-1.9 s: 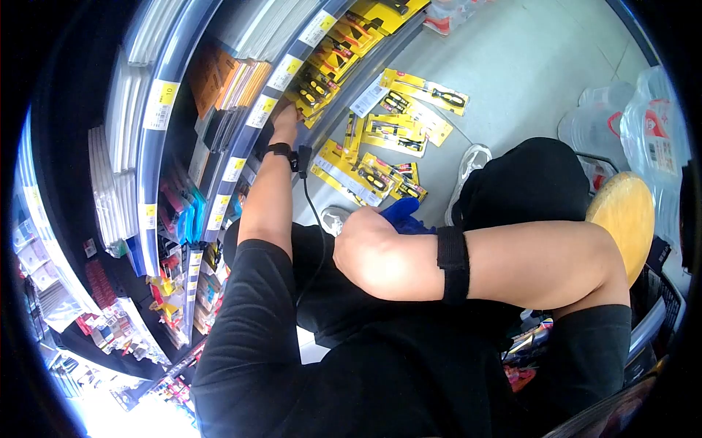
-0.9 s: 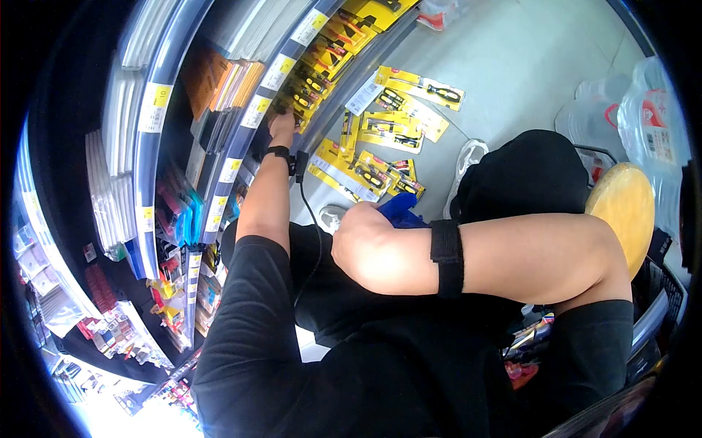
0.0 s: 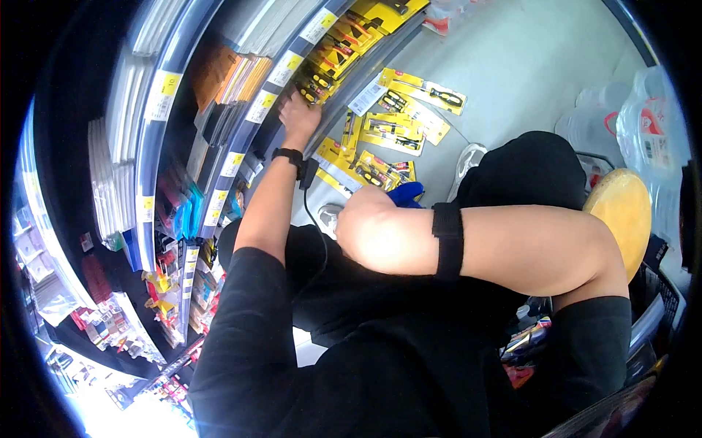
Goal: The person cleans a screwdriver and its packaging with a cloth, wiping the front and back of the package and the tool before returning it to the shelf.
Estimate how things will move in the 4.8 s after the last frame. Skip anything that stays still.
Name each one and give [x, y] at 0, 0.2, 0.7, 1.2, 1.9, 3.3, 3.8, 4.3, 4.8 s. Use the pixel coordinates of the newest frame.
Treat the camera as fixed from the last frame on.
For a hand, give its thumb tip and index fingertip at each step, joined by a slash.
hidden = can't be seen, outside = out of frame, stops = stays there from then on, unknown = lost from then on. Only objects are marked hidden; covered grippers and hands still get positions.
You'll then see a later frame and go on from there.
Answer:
blue cleaning cloth: [406, 195] [419, 183] [422, 185] [401, 177] [407, 215] [423, 226] [417, 222] [418, 220] [424, 217]
long package with white card back: [340, 175] [340, 175] [340, 175] [340, 175] [340, 175] [340, 175] [346, 172] [340, 179] [322, 174]
yellow carded screwdriver pack: [307, 94] [295, 112] stops
left hand: [318, 103]/[294, 86] [354, 124]/[360, 115] [238, 389]/[242, 406] [265, 401]/[272, 411] [318, 185]/[316, 185] [352, 177]/[352, 178] [354, 176]/[353, 176] [333, 177]/[326, 180] [365, 175]/[362, 183]
right hand: [372, 244]/[363, 238] [387, 238]/[380, 228] [384, 234]/[388, 231] [371, 219]/[378, 214] [374, 260]/[374, 257] [406, 271]/[400, 259] [403, 266]/[397, 255] [402, 267]/[396, 256] [407, 262]/[400, 250]

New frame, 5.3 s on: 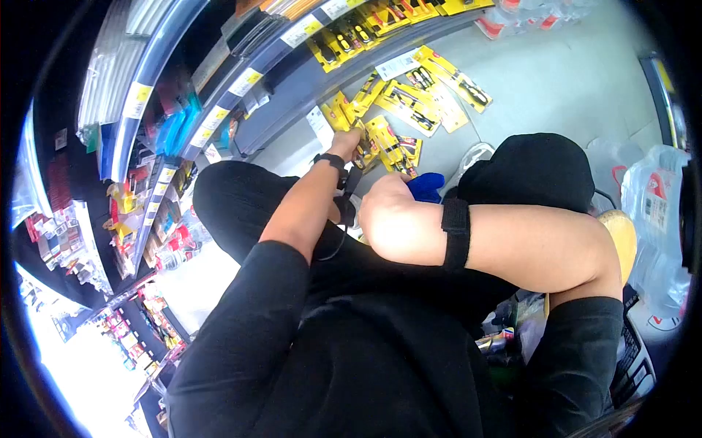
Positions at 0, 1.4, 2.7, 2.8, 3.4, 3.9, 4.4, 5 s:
blue cleaning cloth: [426, 186] outside [293, 33] [260, 109] [314, 12] outside outside [295, 44]
long screwdriver in yellow package: [351, 136] [331, 102] [322, 62] [317, 52] [333, 51] [373, 72] [357, 53] [323, 61]
left hand: [361, 126]/[363, 134] [309, 65]/[350, 60] [300, 54]/[339, 44] [301, 57]/[337, 50] [298, 64]/[343, 59] [339, 139]/[370, 93] [314, 121]/[354, 71] [248, 43]/[345, 54]
right hand: [395, 231]/[387, 220] outside [280, 28]/outside [265, 142]/[252, 114] [292, 43]/[297, 12] outside outside [284, 56]/[294, 23]

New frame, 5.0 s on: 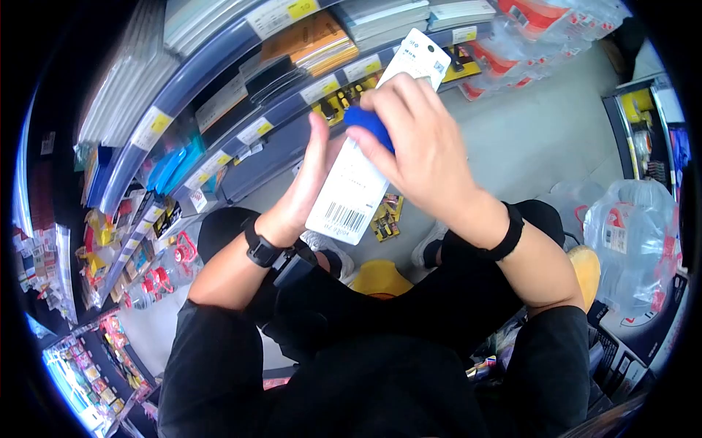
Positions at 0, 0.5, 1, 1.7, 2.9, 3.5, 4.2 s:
blue cleaning cloth: [369, 126] [341, 206] [330, 222] [431, 160] [394, 180] [402, 158] [449, 83]
long screwdriver in yellow package: [376, 140] [351, 133] [355, 127] [340, 115] [331, 105] [363, 123] [404, 174]
left hand: [311, 107]/[384, 131] [348, 126]/[375, 132] [345, 130]/[370, 135] [299, 92]/[364, 88] [333, 100]/[337, 92] [370, 135]/[368, 114] [410, 190]/[412, 159]
right hand: [356, 134]/[370, 105] [325, 221]/[335, 195] [330, 225]/[331, 212] [405, 135]/[416, 131] [387, 174]/[390, 169] [393, 150]/[407, 126] [444, 76]/[460, 68]

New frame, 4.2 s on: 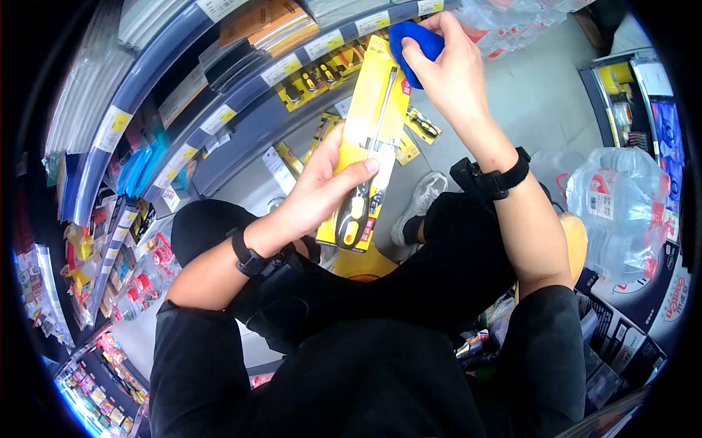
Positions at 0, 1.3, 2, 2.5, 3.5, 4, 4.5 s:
blue cleaning cloth: [414, 48] [364, 103] [450, 24] [398, 40] [444, 17] [426, 52] [415, 46]
long screwdriver in yellow package: [370, 145] [341, 88] [396, 134] [355, 117] [364, 117] [361, 133] [373, 146]
left hand: [378, 160]/[378, 129] [363, 138]/[353, 82] [386, 199]/[392, 137] [362, 164]/[376, 122] [357, 169]/[388, 135] [373, 189]/[388, 126] [380, 205]/[392, 144]
right hand: [408, 41]/[425, 33] [351, 105]/[375, 88] outside [405, 51]/[391, 27] [444, 17]/outside [418, 52]/[412, 26] [410, 38]/[413, 18]

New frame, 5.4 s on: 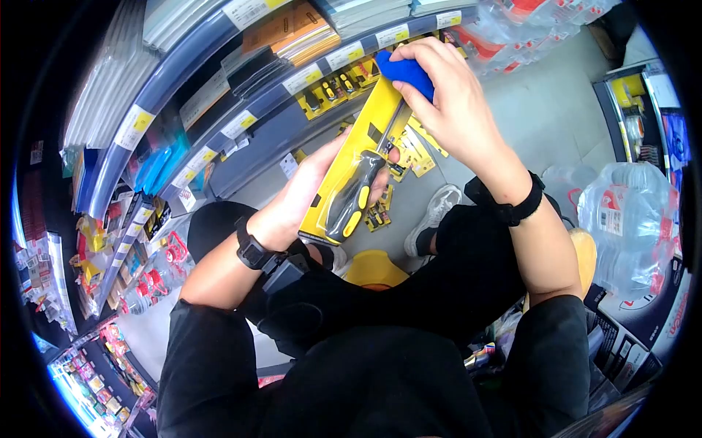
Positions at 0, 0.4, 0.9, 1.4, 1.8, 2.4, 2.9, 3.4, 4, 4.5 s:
blue cleaning cloth: [406, 74] [350, 139] [406, 75] [411, 53] [444, 132] [438, 237] [478, 117] [396, 86] [383, 102] [425, 70]
long screwdriver in yellow package: [366, 148] [359, 142] [361, 148] [364, 136] [344, 112] [343, 110] [319, 104] [306, 102] [300, 104] [286, 101]
left hand: [350, 128]/[391, 155] [332, 129]/[366, 145] [345, 119]/[393, 132] [338, 109]/[394, 122] [311, 90]/[374, 84] [314, 97]/[363, 85] [307, 115]/[344, 99] [311, 92]/[342, 81] [306, 102]/[338, 80] [294, 91]/[325, 69]
right hand: [402, 83]/[402, 61] [369, 146]/[355, 127] [411, 87]/[405, 66] [422, 57]/[415, 36] [429, 101]/[421, 107] [392, 227]/[401, 242] [458, 66]/[452, 90] [397, 96]/[397, 66] [393, 113]/[382, 85] [417, 76]/[428, 48]

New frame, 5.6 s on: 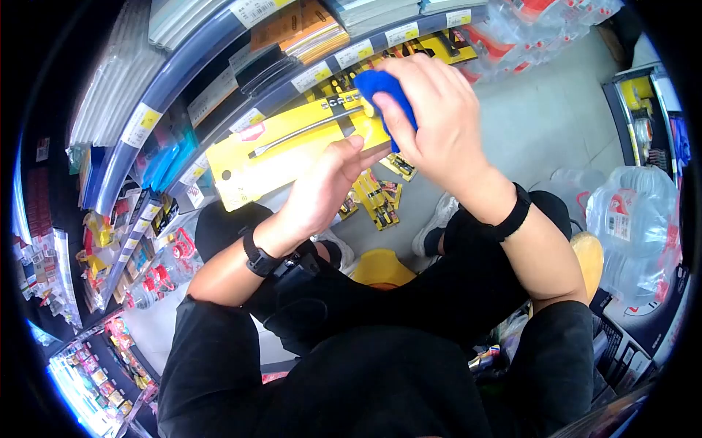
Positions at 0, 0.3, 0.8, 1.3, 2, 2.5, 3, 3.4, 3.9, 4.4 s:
blue cleaning cloth: [384, 101] [418, 90] [418, 126] [442, 113] [385, 146] [417, 75] [377, 108] [464, 79] [475, 57] [464, 119]
long screwdriver in yellow package: [324, 131] [326, 140] [330, 112] [305, 95] [341, 154] [292, 103] [295, 109] [304, 102] [334, 102] [371, 125]
left hand: [355, 135]/[375, 110] [361, 143]/[373, 126] [353, 118]/[381, 108] [307, 88]/[344, 77] [355, 126]/[353, 87] [321, 94]/[352, 84] [325, 108]/[356, 93] [337, 112]/[358, 88] [346, 115]/[387, 101] [353, 112]/[406, 125]
right hand: [380, 98]/[387, 73] [409, 66]/[415, 52] [399, 104]/[393, 88] [432, 92]/[426, 80] [371, 114]/[378, 112] [444, 52]/[431, 24] [369, 98]/[377, 67] [462, 46]/[467, 41] [472, 25]/[476, 19] [461, 101]/[482, 96]

